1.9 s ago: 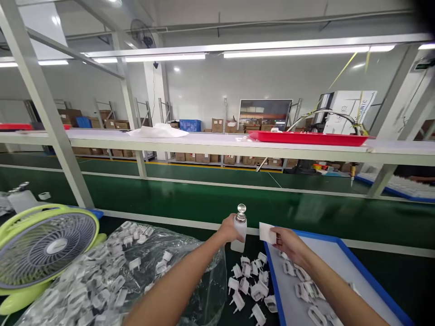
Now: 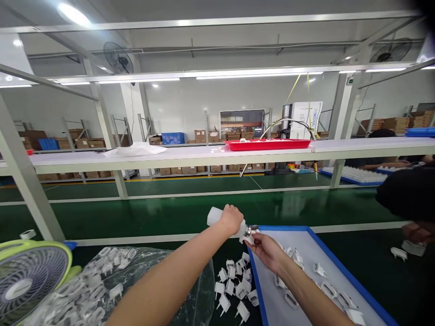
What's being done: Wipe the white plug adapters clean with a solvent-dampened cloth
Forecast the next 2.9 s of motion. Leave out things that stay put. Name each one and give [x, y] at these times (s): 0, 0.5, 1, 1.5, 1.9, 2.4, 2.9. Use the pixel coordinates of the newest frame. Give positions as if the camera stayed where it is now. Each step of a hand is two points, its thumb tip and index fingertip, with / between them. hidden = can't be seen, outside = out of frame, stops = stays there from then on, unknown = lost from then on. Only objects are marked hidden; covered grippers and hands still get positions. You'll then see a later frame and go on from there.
white cleaning cloth: [247, 238] [248, 239] [250, 235] [256, 255] [261, 284] outside hidden
white solvent bottle with metal cap: hidden [230, 224] [237, 231] [230, 237] stops
right hand: [252, 225]/[249, 226] [252, 228]/[250, 229] [252, 230]/[250, 229] [259, 252]/[257, 247] [266, 282]/[266, 273] outside unknown

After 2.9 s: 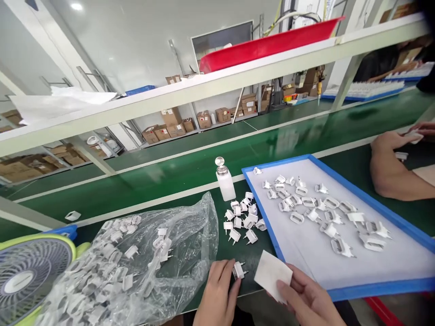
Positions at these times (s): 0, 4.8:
white plug adapter: [239, 270] [306, 244]
left hand: [236, 278]/[239, 260] [295, 233]/[298, 227]

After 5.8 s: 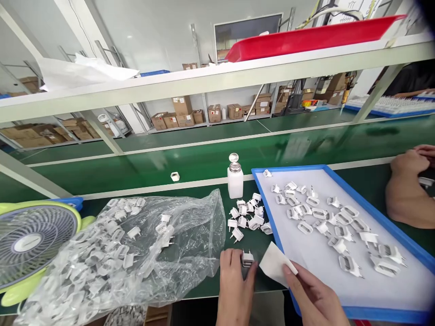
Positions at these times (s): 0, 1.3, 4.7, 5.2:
white cleaning cloth: hidden [238, 259] hidden [245, 254]
white plug adapter: [247, 260] [236, 269] hidden hidden
white plug adapter: [237, 234] [237, 234] [246, 259] [240, 263]
left hand: [248, 264]/[247, 256] [229, 266]/[245, 264] [247, 270]/[241, 241] [232, 267]/[251, 262]

